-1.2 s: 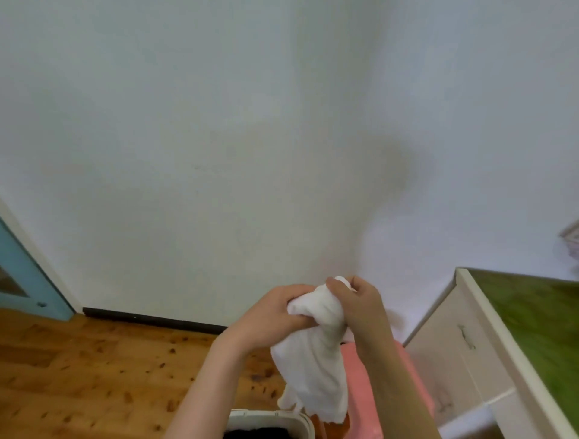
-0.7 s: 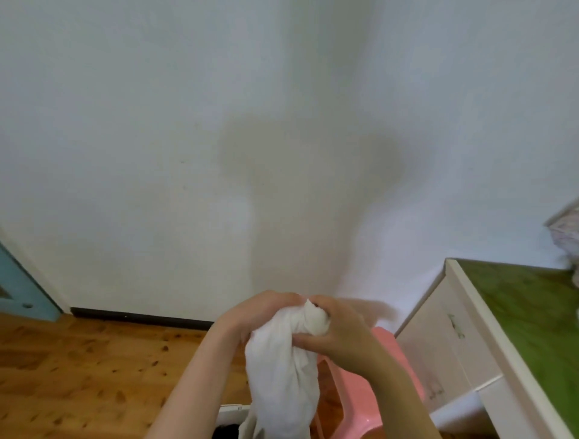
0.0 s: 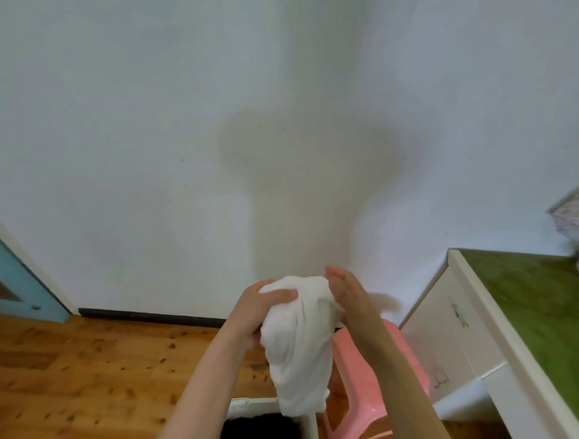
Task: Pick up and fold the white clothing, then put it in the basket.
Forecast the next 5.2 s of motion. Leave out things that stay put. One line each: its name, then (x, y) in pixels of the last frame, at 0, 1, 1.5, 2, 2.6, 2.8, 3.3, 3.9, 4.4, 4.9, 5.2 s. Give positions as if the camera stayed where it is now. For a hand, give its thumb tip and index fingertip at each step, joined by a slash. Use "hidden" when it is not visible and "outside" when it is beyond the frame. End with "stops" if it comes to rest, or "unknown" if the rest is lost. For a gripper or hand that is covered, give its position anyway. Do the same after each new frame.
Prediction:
white garment: (299, 339) (323, 362) (289, 372) (302, 366) (291, 355) (291, 356) (289, 329) (312, 322) (314, 325) (321, 320) (297, 351)
left hand: (301, 296)/(295, 285) (321, 337)/(322, 294) (280, 327)/(298, 309) (306, 372)/(316, 283) (304, 330)/(303, 284) (299, 309)/(293, 270) (287, 304)/(285, 275) (289, 283)/(286, 284) (289, 290)/(292, 288) (319, 346)/(332, 265) (309, 323)/(308, 272)
right hand: (317, 277)/(317, 272) (316, 289)/(316, 288) (289, 353)/(288, 279) (298, 345)/(306, 298) (287, 359)/(317, 269) (293, 341)/(321, 278) (295, 341)/(337, 271) (315, 304)/(354, 272) (326, 295)/(356, 274) (333, 283)/(317, 280) (308, 297)/(331, 268)

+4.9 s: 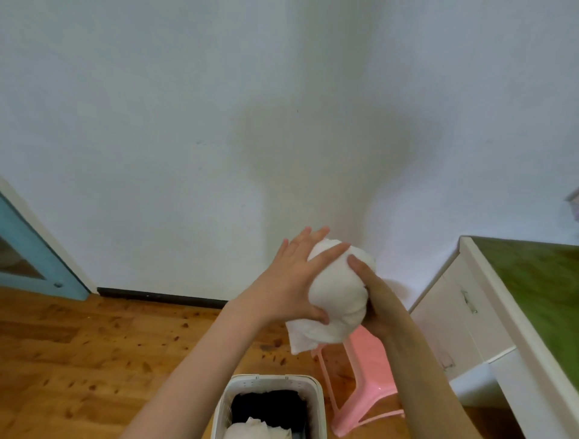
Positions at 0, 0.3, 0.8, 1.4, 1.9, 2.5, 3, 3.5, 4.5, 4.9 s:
white garment: (335, 292) (311, 321) (311, 297) (312, 288) (325, 286) (316, 262) (311, 265) (316, 290) (270, 367) (254, 401)
left hand: (332, 316)/(347, 239) (323, 295)/(322, 247) (330, 296)/(319, 213) (325, 264)/(324, 240) (330, 296)/(322, 222) (315, 260)/(301, 230) (321, 285)/(295, 230) (314, 313)/(307, 256) (269, 336)/(276, 349) (251, 387)/(256, 380)
right hand: (347, 257)/(330, 256) (323, 271)/(344, 245) (323, 280)/(335, 247) (312, 302)/(333, 226) (324, 264)/(322, 243) (306, 285)/(336, 231) (299, 289)/(328, 243) (326, 271)/(299, 275) (279, 380)/(279, 347) (260, 411)/(261, 384)

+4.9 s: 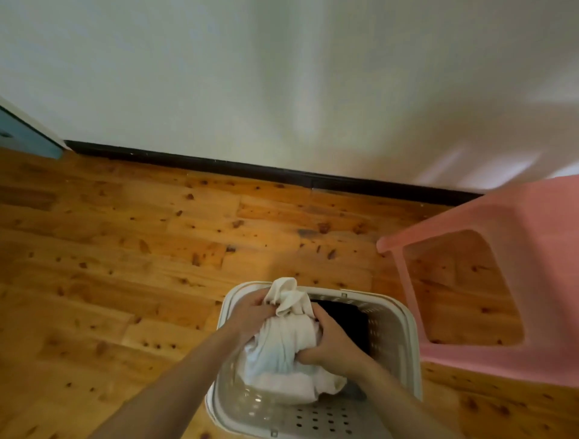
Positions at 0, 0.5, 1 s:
left hand: (278, 308)/(288, 296) (275, 342)/(279, 313) (285, 315)/(288, 293)
right hand: (293, 358)/(297, 304) (282, 327)/(291, 301) (298, 306)/(303, 299)

